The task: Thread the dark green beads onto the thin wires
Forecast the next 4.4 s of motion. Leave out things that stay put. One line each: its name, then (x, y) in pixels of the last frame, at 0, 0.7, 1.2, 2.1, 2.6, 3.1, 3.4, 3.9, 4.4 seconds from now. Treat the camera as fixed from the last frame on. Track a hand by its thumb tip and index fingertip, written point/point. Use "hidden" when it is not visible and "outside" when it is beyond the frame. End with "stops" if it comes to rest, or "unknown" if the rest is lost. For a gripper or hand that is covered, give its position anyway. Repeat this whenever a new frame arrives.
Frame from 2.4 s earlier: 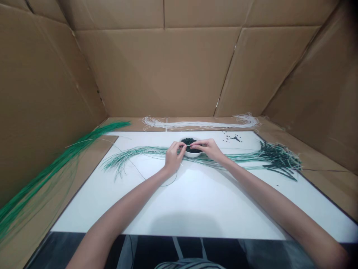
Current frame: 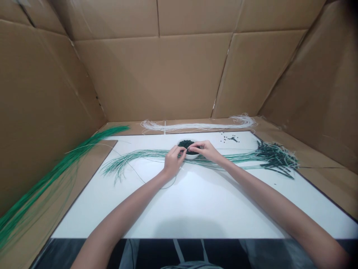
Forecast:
thin wire with dark green beads: (176, 176) (177, 176) (177, 176) (176, 175) (178, 166) (181, 166) (183, 165) (187, 149) (187, 139)
left hand: (185, 152)/(187, 151) (187, 152)/(188, 147) (186, 151)/(183, 149) (180, 147)/(182, 148) (178, 140)/(181, 142) (186, 141)/(187, 143) (189, 142)/(191, 144) (188, 144)/(193, 131) (187, 149)/(185, 136)
right hand: (191, 150)/(188, 150) (191, 150)/(189, 151) (191, 149)/(190, 151) (189, 150)/(186, 152) (190, 148)/(185, 149) (189, 141)/(186, 135) (194, 136)/(193, 138) (204, 124)/(202, 126) (208, 122)/(207, 124)

